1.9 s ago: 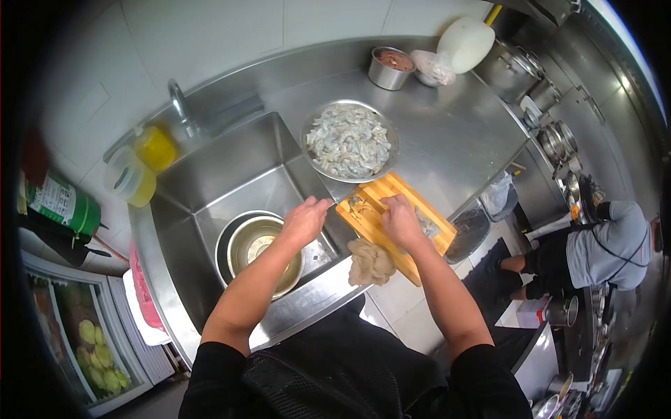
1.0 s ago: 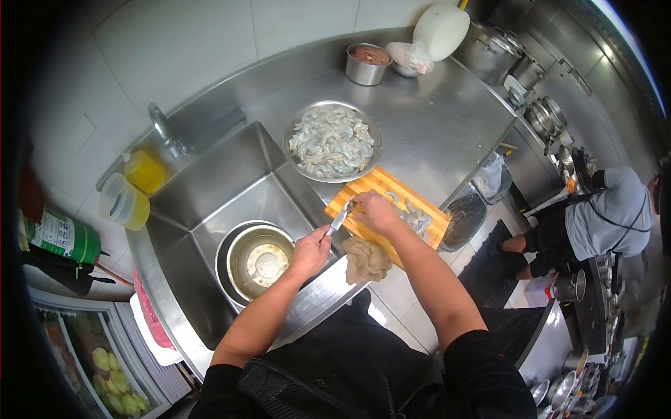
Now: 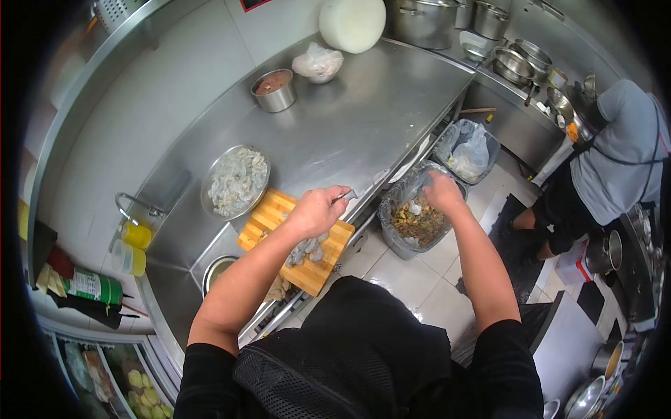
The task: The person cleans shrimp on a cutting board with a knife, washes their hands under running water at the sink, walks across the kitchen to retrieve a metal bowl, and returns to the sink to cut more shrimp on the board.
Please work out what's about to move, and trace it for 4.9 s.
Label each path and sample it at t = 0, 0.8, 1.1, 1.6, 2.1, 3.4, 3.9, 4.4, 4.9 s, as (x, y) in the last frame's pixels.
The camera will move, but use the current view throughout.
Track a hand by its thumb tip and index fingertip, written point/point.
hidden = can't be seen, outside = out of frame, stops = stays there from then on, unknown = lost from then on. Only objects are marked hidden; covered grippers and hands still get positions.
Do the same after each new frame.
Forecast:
small steel knife: (344, 196) (293, 185) (231, 253) (246, 252) (259, 252) (216, 223) (196, 242) (183, 254) (175, 263)
left hand: (345, 201)/(346, 190) (275, 207)/(276, 202) (222, 274)/(222, 269) (242, 270)/(243, 260) (251, 269)/(253, 258) (215, 248)/(215, 242) (172, 247)/(171, 243) (186, 256)/(186, 252) (172, 260)/(177, 261)
right hand: (424, 187)/(428, 173) (438, 193)/(437, 176) (345, 190)/(346, 182) (273, 232)/(271, 228) (268, 234)/(268, 232) (434, 194)/(440, 190) (241, 188)/(241, 176) (169, 246)/(174, 239) (156, 223)/(165, 226)

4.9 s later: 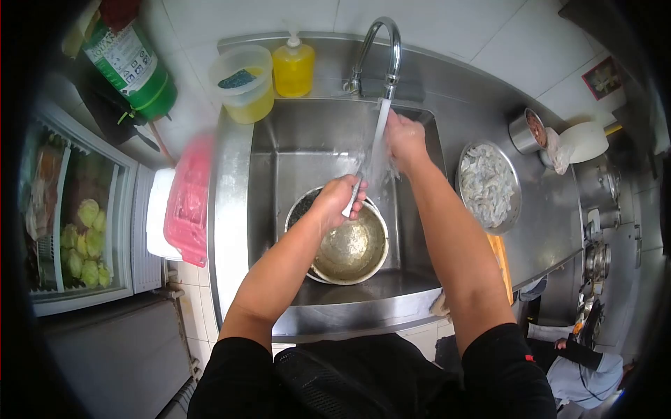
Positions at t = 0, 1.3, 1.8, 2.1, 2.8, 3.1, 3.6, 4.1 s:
small steel knife: (358, 184) (286, 255) (376, 255) (479, 321) (440, 386) (417, 393) (388, 401) (325, 395)
left hand: (357, 178)/(364, 187) (287, 259)/(292, 261) (367, 269)/(369, 263) (471, 329)/(469, 321) (439, 393)/(438, 384) (405, 382)/(403, 373) (377, 402)/(374, 394) (324, 400)/(317, 392)
right hand: (382, 115)/(381, 126) (366, 150)/(370, 150) (492, 287)/(491, 284) (476, 383)/(473, 384) outside outside outside outside

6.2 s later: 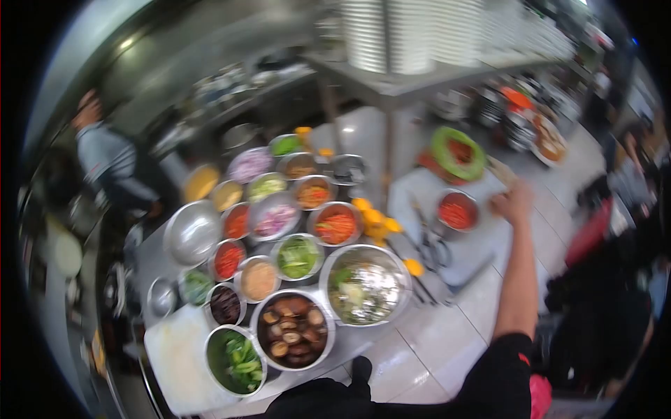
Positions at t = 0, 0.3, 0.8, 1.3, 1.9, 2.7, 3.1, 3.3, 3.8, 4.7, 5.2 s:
small steel knife: hidden outside outside outside hidden hidden hidden (104, 397) (98, 371) (92, 358) (95, 365)
small empty steel bowl: (161, 297) (161, 297) (161, 298) (152, 287) (102, 389) hidden hidden hidden hidden hidden hidden
right hand: (496, 197)/(516, 179) (439, 190)/(460, 164) (172, 321)/(165, 299) (151, 304)/(160, 300) (104, 392)/(98, 386) (120, 405)/(120, 406) (90, 366)/(90, 363) (92, 346)/(93, 342) (97, 356)/(97, 357) stops

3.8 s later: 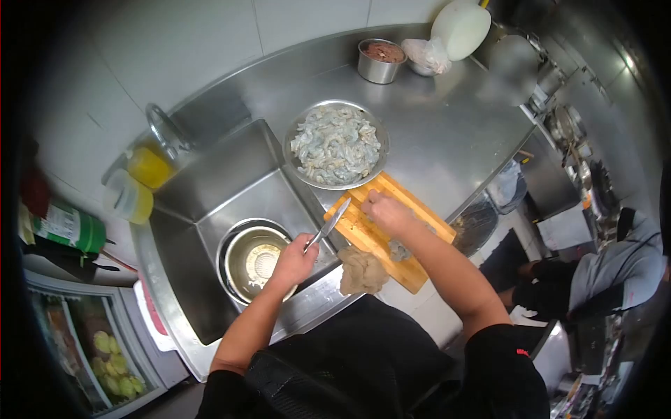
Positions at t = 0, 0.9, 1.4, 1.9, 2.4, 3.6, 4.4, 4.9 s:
small steel knife: (329, 224) (362, 204) (352, 226) (340, 228) (336, 224) (344, 228) (357, 233) (351, 233)
left hand: (316, 245)/(312, 237) (350, 219)/(353, 208) (341, 247)/(342, 233) (326, 255)/(328, 238) (326, 254)/(326, 235) (334, 261)/(332, 243) (342, 260)/(342, 243) (337, 256)/(337, 240)
right hand: (374, 215)/(368, 211) (377, 223)/(374, 211) (372, 219)/(373, 211) (377, 216)/(374, 211) (377, 215)/(376, 211) (385, 218)/(383, 217) (404, 207)/(405, 205) (407, 221)/(406, 216)

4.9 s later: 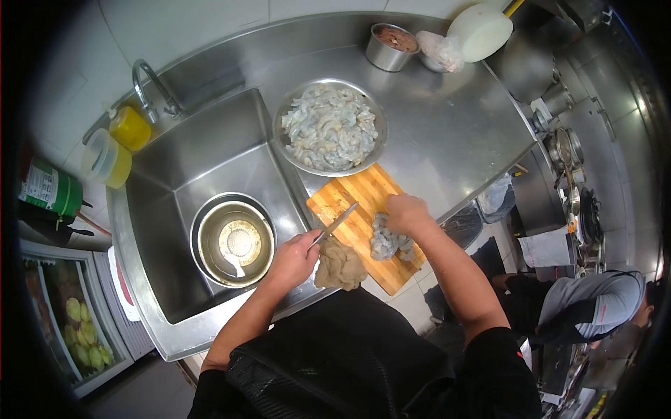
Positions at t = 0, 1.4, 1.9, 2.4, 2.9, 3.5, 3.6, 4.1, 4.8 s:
small steel knife: (334, 224) (343, 203) (344, 208) (328, 233) (328, 232) (332, 226) (332, 225) (329, 233) (317, 219)
raw peeled shrimp: (385, 219) (353, 214) (353, 217) (350, 213) (349, 218) (349, 219) (349, 217) (350, 218) hidden
left hand: (316, 247)/(318, 230) (329, 222)/(329, 209) (330, 227)/(332, 213) (311, 255)/(314, 240) (311, 259)/(314, 242) (315, 252)/(318, 235) (314, 249)/(316, 233) (314, 259)/(316, 242) (303, 244)/(303, 227)
right hand: (395, 220)/(393, 214) (365, 221)/(356, 215) (360, 223)/(356, 212) (353, 222)/(356, 215) (361, 217)/(361, 212) (361, 218)/(357, 213) (360, 218)/(356, 213) (364, 219)/(365, 216) (374, 141)/(376, 122)

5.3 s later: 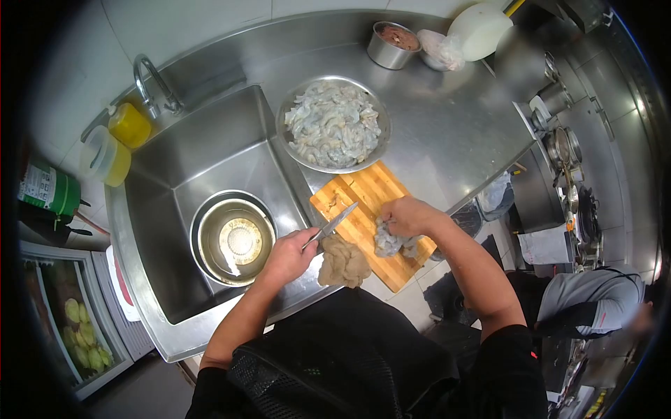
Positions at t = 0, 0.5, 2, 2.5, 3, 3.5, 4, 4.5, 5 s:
small steel knife: (331, 225) (333, 203) (344, 210) (326, 222) (332, 211) (327, 199) (333, 221) (330, 224) (328, 223)
raw peeled shrimp: (383, 223) (360, 205) (358, 202) (358, 205) (357, 205) (357, 203) (367, 170) hidden hidden
raw peeled shrimp: hidden hidden hidden hidden hidden hidden hidden (392, 221) (360, 204)
left hand: (315, 243)/(317, 229) (318, 225)/(320, 209) (330, 230)/(332, 217) (312, 246)/(314, 230) (317, 243)/(318, 225) (316, 226)/(316, 210) (321, 244)/(320, 227) (318, 249)/(316, 233) (317, 245)/(315, 232)
right hand: (392, 225)/(391, 219) (368, 205)/(362, 199) (362, 212)/(363, 198) (367, 204)/(363, 197) (366, 202)/(365, 197) (367, 200)/(366, 197) (379, 174)/(376, 165) (400, 226)/(397, 222) (367, 204)/(360, 199)

